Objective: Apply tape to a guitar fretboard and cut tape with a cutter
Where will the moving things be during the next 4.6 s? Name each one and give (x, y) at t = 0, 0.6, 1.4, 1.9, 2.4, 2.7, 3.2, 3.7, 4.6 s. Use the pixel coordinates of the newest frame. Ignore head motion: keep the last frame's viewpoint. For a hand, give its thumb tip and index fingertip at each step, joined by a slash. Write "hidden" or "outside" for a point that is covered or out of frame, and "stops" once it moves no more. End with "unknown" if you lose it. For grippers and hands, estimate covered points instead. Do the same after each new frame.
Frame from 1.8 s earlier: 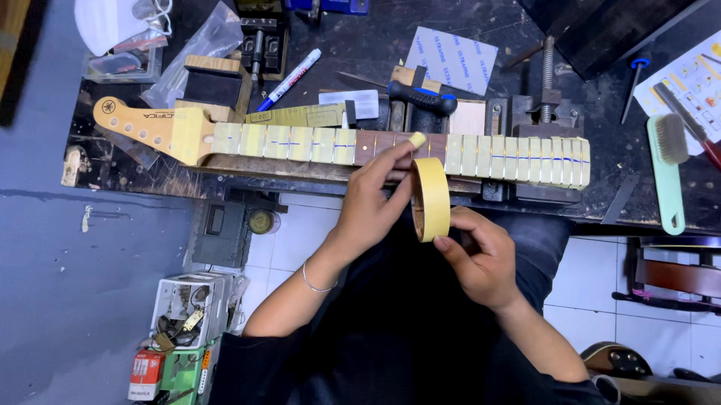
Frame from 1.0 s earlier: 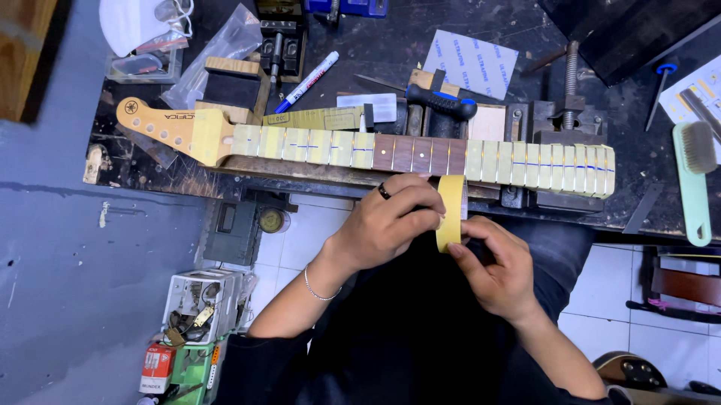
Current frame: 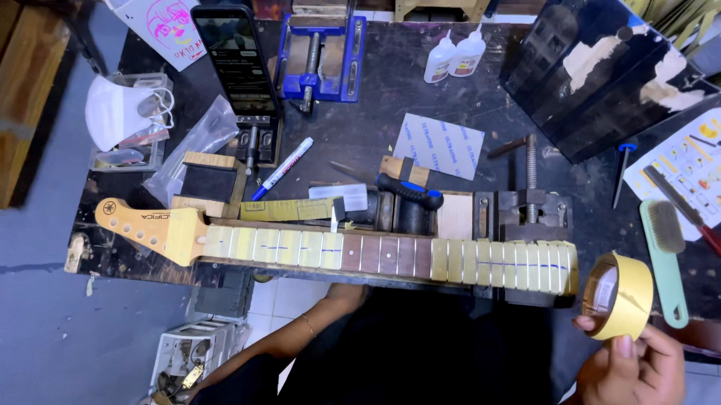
roll of yellow masking tape: (617, 297) (590, 218) (586, 208) (598, 214) (625, 216) (618, 265) (436, 295) (313, 329) (324, 358)
left hand: (371, 279)/(369, 280) (354, 254)/(353, 255) (351, 298)/(346, 302) (346, 288)/(335, 296) (292, 293)/(290, 296) (290, 281)/(286, 286) (296, 299)/(301, 296) (284, 345)/(302, 315) (283, 351)/(297, 300)
right hand: (621, 327)/(621, 318) (593, 243)/(586, 232) (595, 252)/(589, 232) (608, 252)/(596, 236) (622, 255)/(618, 240) (627, 273)/(627, 271) (445, 331)/(495, 324) (307, 347)/(321, 324) (321, 381)/(331, 367)

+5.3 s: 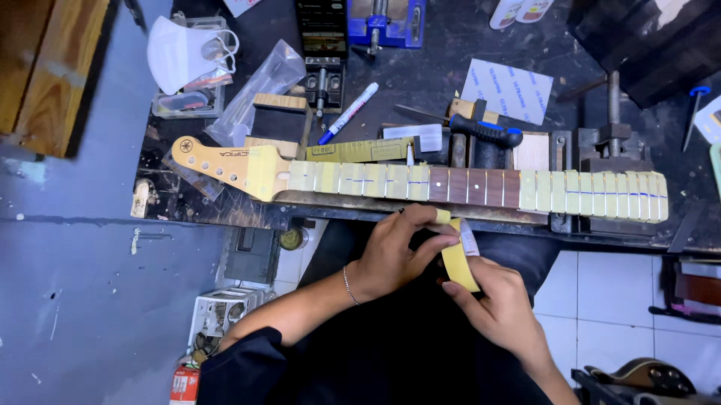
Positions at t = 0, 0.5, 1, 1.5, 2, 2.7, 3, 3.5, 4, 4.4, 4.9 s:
roll of yellow masking tape: (461, 256) (500, 251) (515, 237) (516, 236) (517, 238) (515, 238) (514, 244) (518, 240) (519, 239) (516, 243) (525, 245)
left hand: (454, 243)/(437, 223) (500, 211)/(492, 203) (546, 160)/(553, 140) (538, 153)/(543, 128) (539, 158)/(541, 133) (540, 160)/(541, 135) (538, 162)/(538, 137) (543, 158)/(540, 135) stops
right hand: (446, 283)/(457, 282) (484, 276)/(470, 276) (514, 248)/(491, 266) (518, 245)/(498, 264) (519, 249)/(499, 268) (519, 250)/(498, 270) (516, 253)/(498, 274) (523, 252)/(501, 272) stops

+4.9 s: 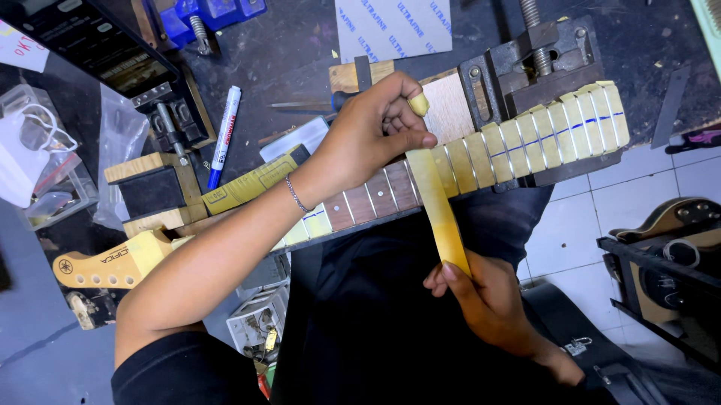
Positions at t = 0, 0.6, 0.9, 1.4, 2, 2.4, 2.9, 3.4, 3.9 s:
roll of yellow masking tape: (452, 251) (447, 252) (446, 256) (444, 255) (440, 251) stops
left hand: (436, 141)/(420, 116) (431, 157)/(421, 113) (423, 150)/(420, 122) (419, 146)/(415, 126) (415, 149)/(416, 127) (417, 147)/(417, 126) stops

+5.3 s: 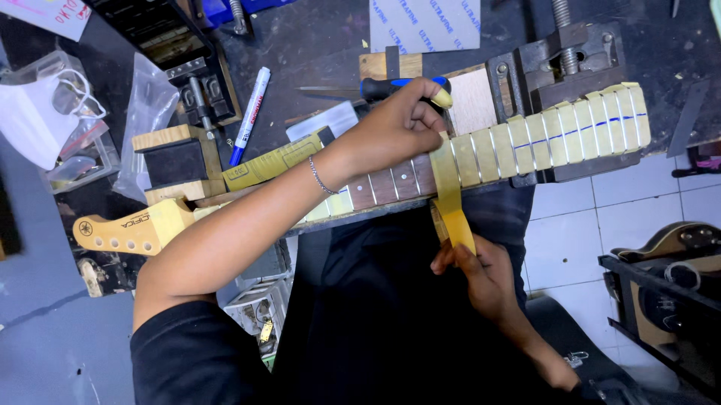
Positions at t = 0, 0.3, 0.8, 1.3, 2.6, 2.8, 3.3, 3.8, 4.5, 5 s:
thin metal cutter blade: (686, 118) (686, 118) (686, 118) (686, 118) (686, 118) (686, 118) (686, 118) (686, 118) (686, 118) (655, 190)
left hand: (438, 138)/(445, 102) (438, 142)/(447, 102) (439, 144)/(451, 107) (445, 152)/(454, 112) (444, 155)/(454, 103) (445, 160)/(456, 105) (441, 146)/(456, 116) (451, 149)/(463, 117) (448, 134)/(454, 117) (438, 139)/(444, 119)
right hand: (457, 244)/(442, 267) (457, 241)/(442, 264) (460, 243)/(446, 266) (459, 246)/(446, 267) (453, 246)/(443, 263) (455, 247)/(445, 264) (454, 249)/(442, 263) (634, 207)/(622, 203) (692, 139)/(720, 125) (641, 212)/(660, 181)

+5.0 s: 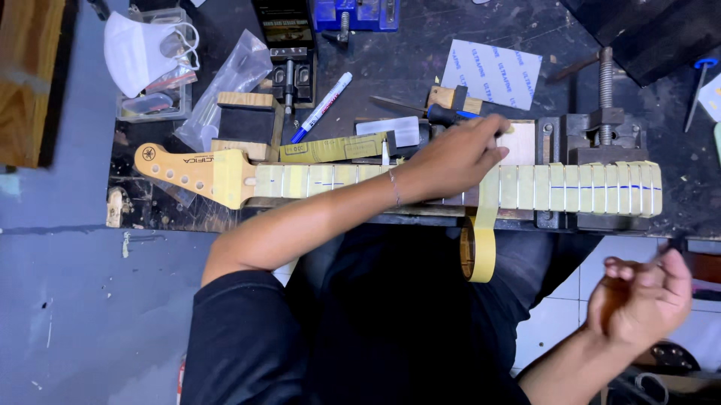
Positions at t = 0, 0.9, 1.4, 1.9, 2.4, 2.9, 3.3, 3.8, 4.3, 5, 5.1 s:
roll of yellow masking tape: (478, 249) (478, 249) (485, 257) (485, 257) (486, 258) (486, 257) (486, 258) (479, 260) (476, 258) (486, 227) (440, 150)
thin metal cutter blade: (667, 252) (527, 225) (487, 216) (484, 217) hidden hidden hidden (494, 215) (539, 225) (611, 241) (594, 239)
left hand: (502, 161)/(507, 148) (461, 215)/(449, 182) (471, 265)/(495, 239) (467, 262)/(497, 244) (467, 262)/(495, 245) (467, 263)/(495, 244) (469, 262)/(495, 243) (466, 263)/(494, 245) (487, 290)/(488, 261) (475, 286)/(478, 271) (450, 205)/(456, 177)
right hand: (651, 271)/(670, 250) (538, 233)/(539, 228) (520, 220)/(505, 219) (517, 225)/(502, 221) (510, 223)/(498, 219) (506, 222)/(494, 218) (496, 221)/(485, 217) (528, 226)/(515, 221) (544, 297)/(539, 295) (576, 266)/(572, 264) (564, 264)/(562, 264)

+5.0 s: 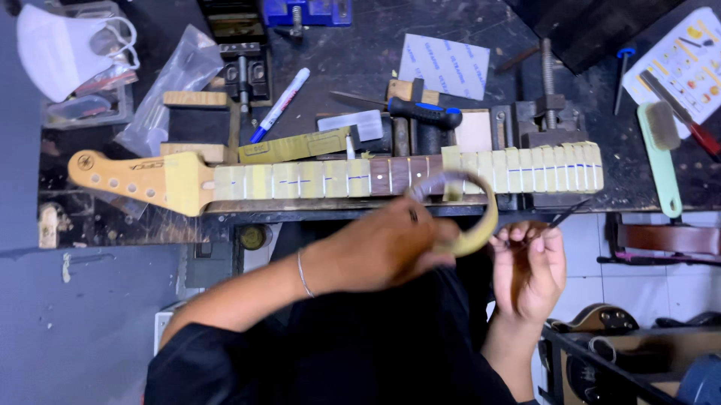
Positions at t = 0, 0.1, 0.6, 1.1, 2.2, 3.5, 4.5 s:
roll of yellow masking tape: (454, 211) (404, 138) (379, 83) (362, 85) stops
thin metal cutter blade: (566, 215) (552, 214) (509, 218) (460, 140) (402, 58) (396, 49) (395, 51)
left hand: (449, 270)/(450, 254) (419, 192)/(423, 163) (354, 93)/(374, 67) (414, 105)/(426, 71) (395, 53)/(389, 12) (392, 41)/(382, 7) (388, 41)/(374, 14)
right hand: (536, 242)/(533, 241) (526, 242)/(524, 242) (501, 233)/(505, 235) (475, 144)/(484, 145) (459, 180)/(455, 132) (458, 171)/(448, 131) (458, 181)/(455, 122)

